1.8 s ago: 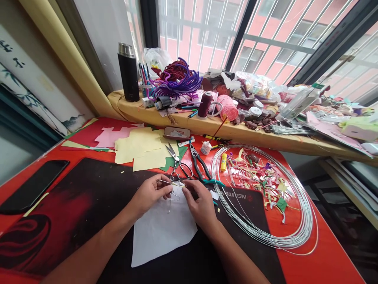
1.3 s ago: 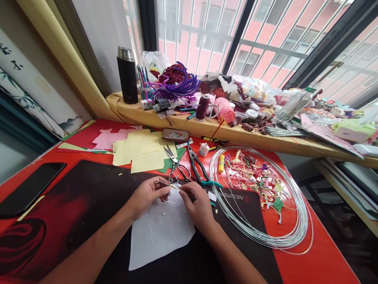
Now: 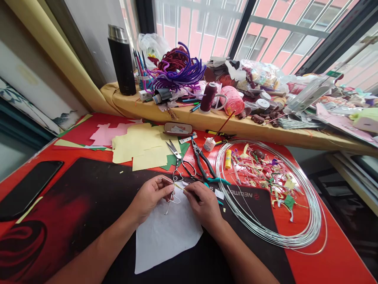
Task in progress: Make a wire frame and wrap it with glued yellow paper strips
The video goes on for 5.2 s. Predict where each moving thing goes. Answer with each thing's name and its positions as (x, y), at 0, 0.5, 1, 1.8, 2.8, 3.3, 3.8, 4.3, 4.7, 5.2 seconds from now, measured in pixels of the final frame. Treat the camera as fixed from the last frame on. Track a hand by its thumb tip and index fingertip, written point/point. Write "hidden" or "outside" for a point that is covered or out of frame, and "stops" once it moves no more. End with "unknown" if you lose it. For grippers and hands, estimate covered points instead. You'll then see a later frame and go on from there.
left hand: (177, 186)/(173, 185) (179, 187)/(176, 186) (177, 188)/(174, 186) (179, 190)/(175, 187) (183, 192)/(178, 190) (178, 189)/(174, 188) (179, 190)/(175, 187) (178, 189)/(174, 185) (177, 187)/(173, 184) (179, 190)/(175, 186)
right hand: (186, 191)/(183, 193) (184, 192)/(183, 191) (181, 197)/(180, 190) (182, 192)/(179, 195) (183, 193)/(180, 191) (182, 193)/(180, 192) (183, 192)/(180, 191) (185, 192)/(182, 185) (189, 188)/(186, 184) (187, 190)/(184, 191)

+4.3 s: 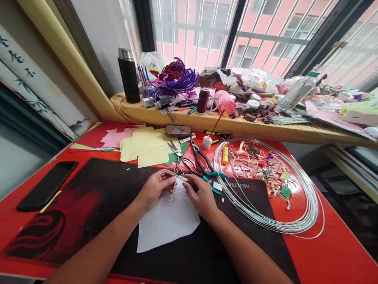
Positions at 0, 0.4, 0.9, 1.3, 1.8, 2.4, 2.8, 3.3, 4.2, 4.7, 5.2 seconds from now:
left hand: (177, 178)/(174, 177) (176, 177)/(173, 176) (178, 180)/(174, 178) (177, 179)/(174, 178) (178, 180)/(174, 178) (177, 178)/(173, 177) (178, 179)/(174, 177) (178, 179)/(174, 177) (181, 183)/(177, 181) (181, 185)/(179, 182) (182, 186)/(180, 183)
right hand: (184, 183)/(181, 178) (187, 179)/(185, 176) (186, 181)/(183, 182) (187, 179)/(184, 178) (186, 179)/(185, 186) (187, 177)/(184, 182) (185, 178)/(184, 187) stops

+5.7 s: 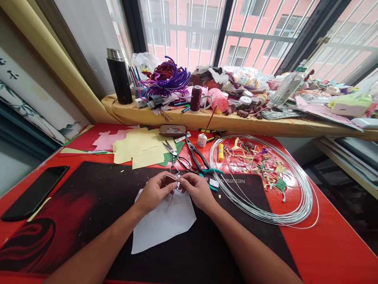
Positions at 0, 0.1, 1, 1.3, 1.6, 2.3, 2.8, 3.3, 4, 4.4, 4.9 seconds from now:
small bent wire frame: (177, 183) (177, 183) (172, 179) (172, 180) (172, 180) (170, 179) (173, 181) stops
left hand: (179, 183)/(177, 181) (179, 182)/(176, 180) (171, 174)/(169, 174) (172, 175)/(170, 175) (173, 176)/(170, 176) (172, 175)/(169, 176) (174, 177)/(171, 177) stops
right hand: (179, 178)/(178, 183) (180, 177)/(178, 181) (186, 171)/(181, 177) (182, 173)/(182, 183) (182, 174)/(183, 183) (183, 174)/(182, 184) (177, 182)/(178, 178) stops

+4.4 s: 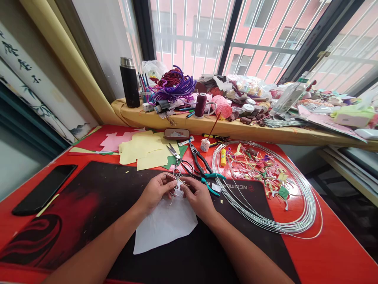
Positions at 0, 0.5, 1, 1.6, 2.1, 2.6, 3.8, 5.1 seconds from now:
small bent wire frame: (177, 185) (176, 185) (174, 182) (175, 182) (175, 182) (174, 183) (176, 195) (171, 184)
left hand: (179, 182)/(176, 180) (179, 181)/(176, 180) (176, 178)/(172, 178) (176, 178)/(173, 178) (176, 178)/(173, 178) (169, 173)/(170, 175) (172, 186)/(170, 191) (165, 177)/(164, 175)
right hand: (181, 185)/(178, 180) (181, 185)/(178, 181) (185, 179)/(183, 175) (186, 179)/(183, 177) (187, 177)/(186, 184) (187, 177)/(187, 185) (188, 179)/(186, 183) (177, 189)/(177, 193)

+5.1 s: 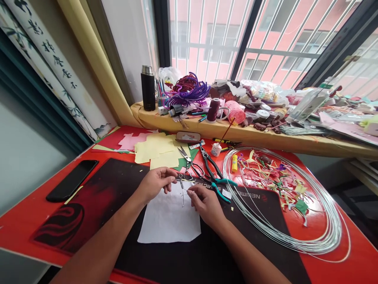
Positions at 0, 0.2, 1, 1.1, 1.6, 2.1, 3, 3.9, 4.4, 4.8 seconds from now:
small bent wire frame: (182, 185) (184, 187) (195, 182) (194, 182) (193, 183) (193, 183) (192, 183) stops
small notched yellow paper sheet: (152, 148) (152, 148) (152, 148) (152, 148) (152, 148) (153, 148) (149, 136) (174, 153) (176, 154) (179, 156)
large notched yellow paper sheet: (164, 155) (164, 155) (164, 155) (164, 155) (164, 155) (165, 156) (163, 150) (183, 148) stops
left hand: (177, 178)/(176, 176) (180, 178)/(179, 177) (143, 158)/(146, 154) (142, 158)/(144, 153) (146, 162)/(145, 156) (140, 154)/(129, 148) (141, 145)/(139, 141) (166, 162)/(165, 161) (166, 162)/(168, 161) (168, 162)/(170, 162)
right hand: (188, 191)/(187, 195) (187, 191)/(190, 200) (197, 181)/(200, 192) (197, 181)/(200, 192) (196, 182)/(197, 191) (196, 182)/(197, 191) (195, 183)/(196, 192) (194, 183)/(197, 193) stops

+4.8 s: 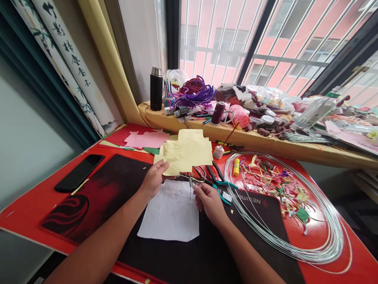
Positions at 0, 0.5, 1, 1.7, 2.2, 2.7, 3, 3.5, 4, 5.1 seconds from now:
small notched yellow paper sheet: (182, 156) (186, 158) (189, 159) (190, 161) (191, 164) stops
large notched yellow paper sheet: (188, 149) (189, 150) (190, 151) (189, 152) (172, 153) stops
left hand: (171, 161)/(173, 161) (174, 163)/(177, 161) (177, 165)/(180, 162) (180, 169)/(183, 165) (181, 173)/(184, 164) (179, 170)/(182, 167) (179, 170)/(182, 167) (180, 178)/(185, 171) stops

